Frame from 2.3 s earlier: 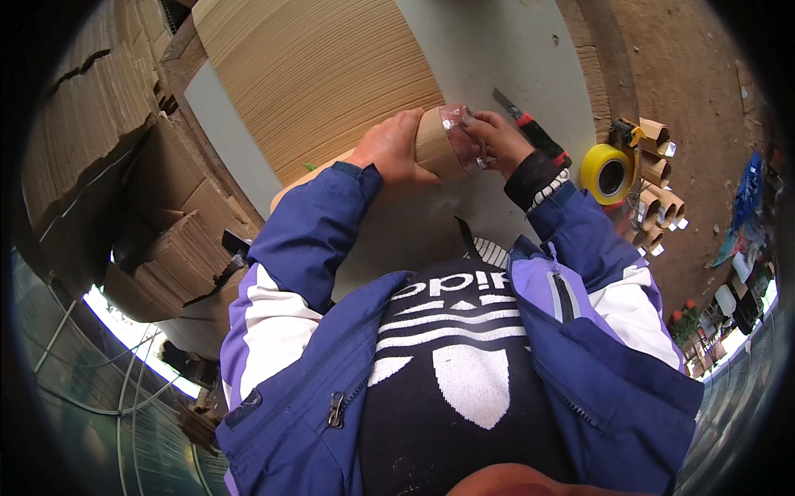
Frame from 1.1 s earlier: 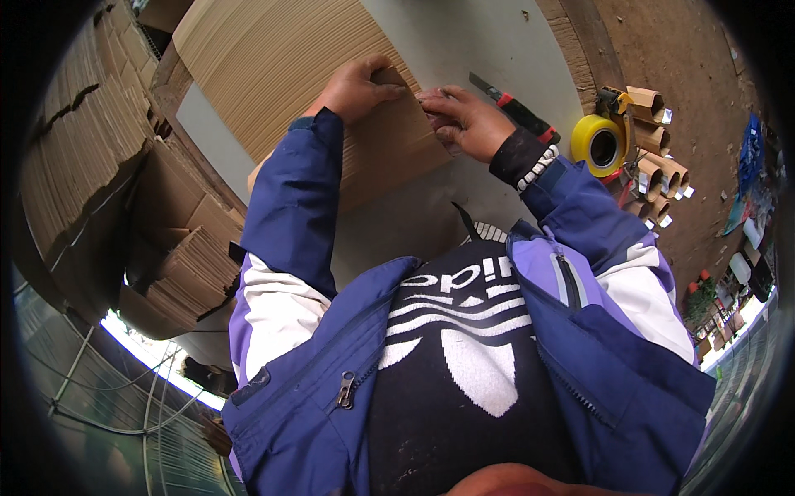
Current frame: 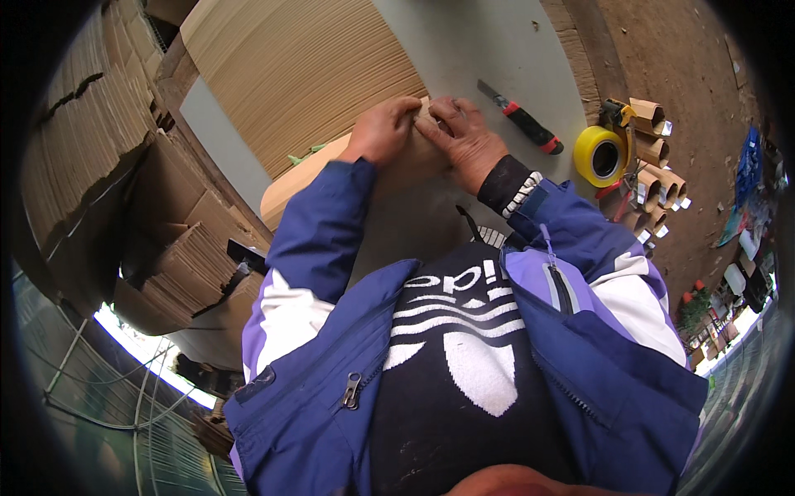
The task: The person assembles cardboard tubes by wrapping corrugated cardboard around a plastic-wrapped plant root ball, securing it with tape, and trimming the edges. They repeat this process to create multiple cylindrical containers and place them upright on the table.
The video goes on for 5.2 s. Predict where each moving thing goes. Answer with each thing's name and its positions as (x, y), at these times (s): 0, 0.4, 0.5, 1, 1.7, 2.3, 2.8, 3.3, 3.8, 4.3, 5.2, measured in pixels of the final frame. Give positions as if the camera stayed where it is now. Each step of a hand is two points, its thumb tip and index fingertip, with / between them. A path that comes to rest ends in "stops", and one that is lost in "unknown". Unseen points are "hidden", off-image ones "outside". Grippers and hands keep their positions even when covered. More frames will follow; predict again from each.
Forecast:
cardboard roll wrapped around a plant: (360, 161) (371, 161) (372, 160) (361, 157) (359, 177) (351, 166) (361, 149) (343, 116) (392, 180) (392, 197) (375, 172)
left hand: (420, 124)/(410, 101) (434, 173)/(413, 109) (434, 173)/(413, 111) (434, 155)/(422, 111) (413, 174)/(392, 141) (432, 158)/(412, 117) (418, 131)/(418, 97) (399, 111)/(376, 65) (447, 193)/(427, 133) (464, 205)/(449, 150) (461, 174)/(447, 103)
right hand: (455, 153)/(419, 124) (464, 156)/(466, 107) (477, 156)/(494, 105) (436, 162)/(420, 130) (461, 157)/(430, 109) (446, 141)/(415, 114) (439, 133)/(402, 85) (420, 87)/(429, 45) (473, 188)/(489, 142) (479, 191)/(467, 168) (469, 166)/(451, 100)

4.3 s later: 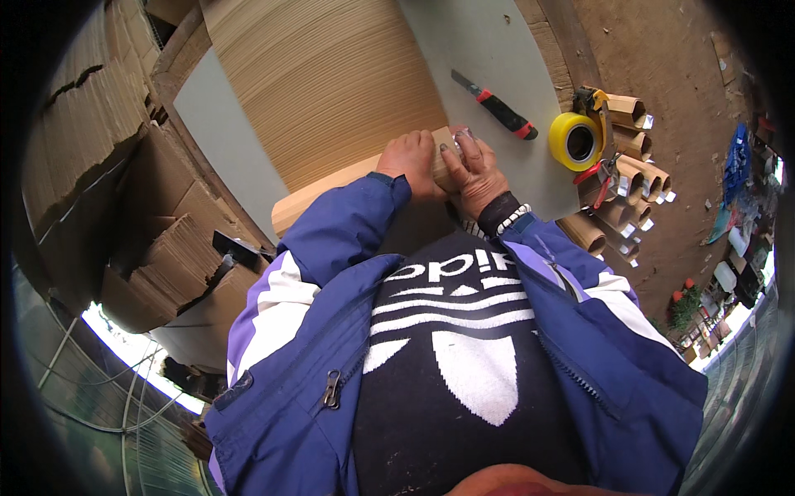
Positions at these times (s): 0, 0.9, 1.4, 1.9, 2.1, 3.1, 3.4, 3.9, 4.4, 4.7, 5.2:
cardboard roll wrapped around a plant: (370, 184) (354, 160) (384, 186) (385, 178) (373, 165) (393, 183) (390, 195) (416, 189) (415, 192) (416, 193) (368, 191)
left hand: (440, 191)/(425, 139) (437, 160)/(422, 92) (444, 189)/(429, 129) (438, 173)/(425, 128) (436, 165)/(418, 104) (441, 177)/(420, 135) (447, 178)/(428, 141) (434, 145)/(429, 144) (431, 143)/(430, 144) (427, 141)/(428, 144) (425, 148)/(406, 124)
right hand: (456, 178)/(442, 154) (444, 153)/(428, 92) (457, 182)/(475, 131) (459, 158)/(430, 133) (450, 156)/(426, 111) (462, 167)/(431, 140) (461, 157)/(428, 136) (481, 167)/(439, 145) (482, 169)/(439, 148) (482, 172)/(437, 148) (469, 159)/(424, 121)

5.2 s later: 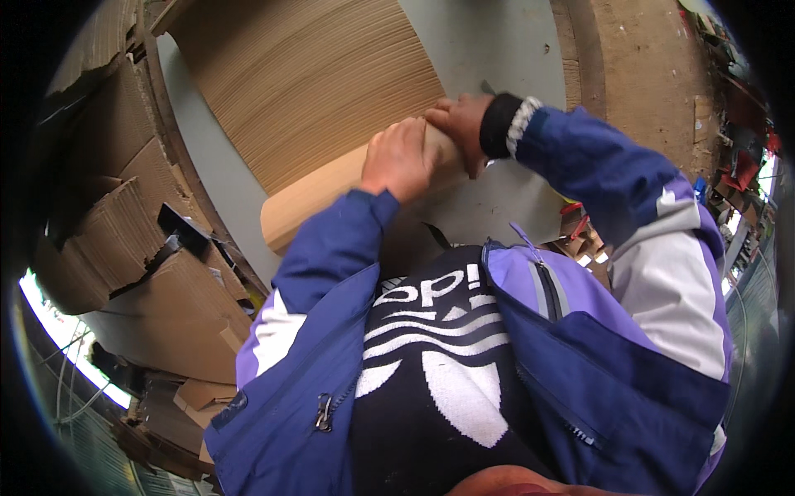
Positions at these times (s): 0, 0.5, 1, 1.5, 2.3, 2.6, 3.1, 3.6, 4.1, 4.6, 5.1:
cardboard roll wrapped around a plant: (360, 186) (363, 154) (370, 203) (374, 203) (375, 201) (360, 199) (362, 202) (377, 205) (384, 207) (378, 210) (377, 209)
corrugated cardboard sheet: (313, 81) (313, 81) (313, 81) (313, 81) (313, 81) (313, 81) (313, 81) (313, 81) (313, 81) (313, 81) (356, 112)
red and black utility knife: (488, 89) (488, 89) (488, 89) (488, 89) (419, 129) (319, 190) (307, 196) (409, 170) (540, 146) (466, 115) (504, 99)
left hand: (435, 151)/(422, 121) (413, 166)/(400, 100) (442, 211)/(443, 158) (431, 219)/(437, 171) (431, 222)/(438, 171) (438, 217)/(447, 187) (434, 222)/(442, 180) (434, 224)/(435, 172) (425, 225)/(432, 168) stops
right hand: (479, 172)/(437, 123) (464, 119)/(455, 108) (480, 206)/(463, 145) (478, 205)/(456, 156) (441, 151)/(427, 116) (336, 181)/(310, 171) (325, 181)/(301, 178) (423, 166)/(394, 156) (552, 147)/(517, 131) (461, 122)/(464, 106) (447, 117)/(467, 105)

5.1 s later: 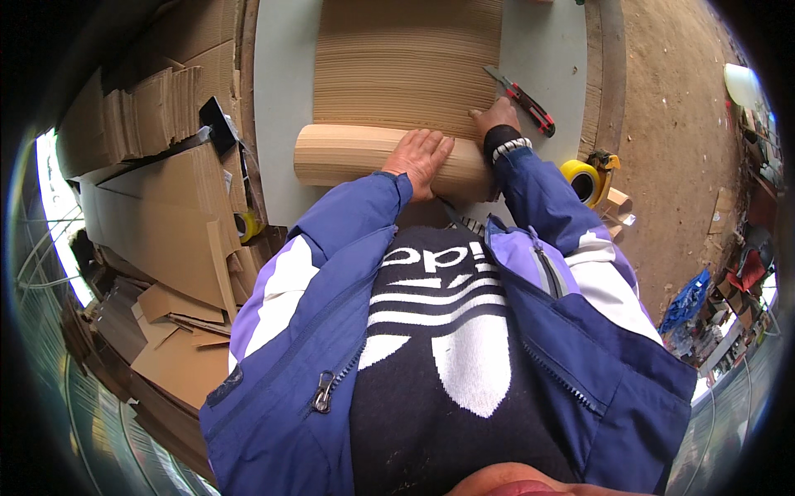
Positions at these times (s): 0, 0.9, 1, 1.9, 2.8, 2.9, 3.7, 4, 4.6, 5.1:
cardboard roll wrapped around a plant: (394, 161) (396, 161) (395, 161) (394, 171) (385, 193) (386, 195) (377, 200) (380, 196) (382, 185) (392, 174)
corrugated cardboard sheet: (406, 64) (419, 23) (396, 16) stops
yellow tape dispenser: (584, 179) (584, 179) (584, 179) (584, 179) (581, 182) (581, 183) (464, 266) (452, 257) (446, 303) (462, 313)
left hand: (430, 191)/(450, 139) (432, 191)/(449, 141) (431, 190)/(448, 140) (460, 150)/(467, 147) (425, 208)/(442, 176) (426, 207)/(442, 176) (439, 215)/(459, 193) (444, 213)/(457, 193) (443, 205)/(457, 181) (444, 210)/(471, 158)
right hand: (478, 111)/(499, 107) (488, 37)/(494, 45) (476, 71)/(491, 63) (461, 199)/(458, 166) (575, 174)/(590, 178) (577, 175)/(590, 178) (484, 216)/(503, 183) (476, 211)/(491, 182) (470, 249)/(495, 213) (450, 252)/(474, 223)

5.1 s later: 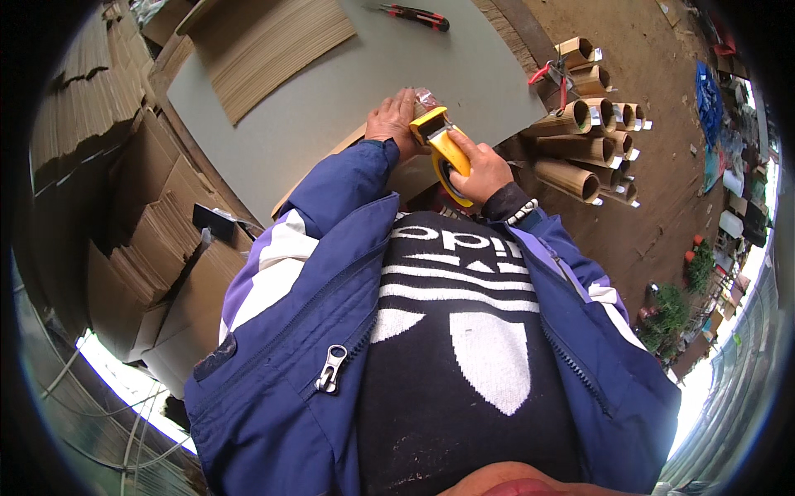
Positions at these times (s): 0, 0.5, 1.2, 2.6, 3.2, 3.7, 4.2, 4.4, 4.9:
cardboard roll wrapped around a plant: (363, 151) (386, 142) (357, 101) (295, 105) (313, 85) (374, 141) (355, 128) (360, 126) (302, 109)
yellow tape dispenser: (448, 156) (476, 176) (457, 128) (379, 48) (368, 59) (450, 124) (407, 92) (473, 123) (342, 68)
left hand: (428, 148)/(411, 91) (412, 139)/(399, 90) (378, 94)/(347, 54) (337, 77)/(304, 51) (331, 66)/(302, 44) (398, 117)/(386, 93) (378, 105)/(344, 81) (387, 111)/(350, 88) (323, 98)/(295, 67)
right hand: (454, 171)/(452, 131) (480, 205)/(477, 170) (462, 163)/(451, 123) (396, 84)/(374, 57) (391, 80)/(374, 66) (470, 152)/(450, 121) (430, 126)/(407, 96) (485, 153)/(464, 123) (364, 95)/(346, 72)

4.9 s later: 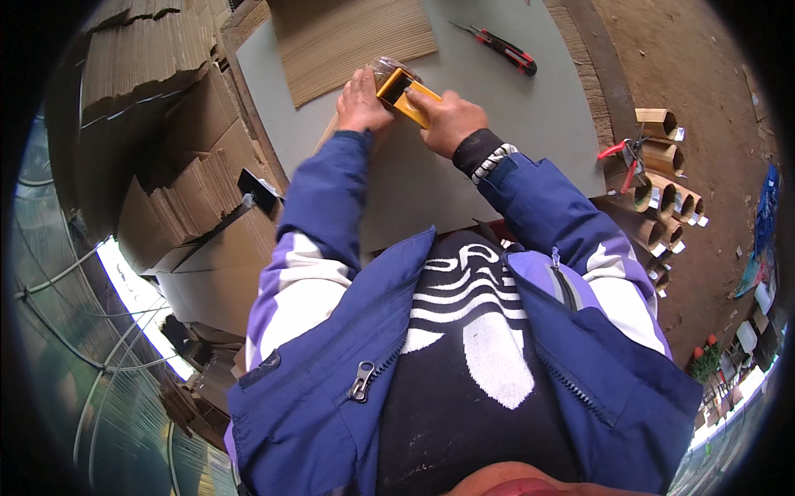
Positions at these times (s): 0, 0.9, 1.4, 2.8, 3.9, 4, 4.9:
cardboard roll wrapped around a plant: (366, 114) (384, 150) (383, 140) (346, 100) (418, 153) (418, 153) (432, 114)
yellow tape dispenser: (410, 99) (455, 124) (437, 134) (428, 112) (573, 163) (543, 152) (539, 153)
left hand: (389, 108)/(369, 68) (401, 121)/(401, 89) (407, 135)/(383, 95) (360, 88)/(338, 59) (482, 188)/(479, 127) (477, 188)/(468, 125) (500, 145)/(502, 84)
right hand: (428, 126)/(415, 97) (469, 146)/(457, 123) (459, 166)/(446, 132) (448, 134)/(430, 109) (581, 176)/(576, 142) (553, 168)/(542, 137) (545, 153)/(543, 124)

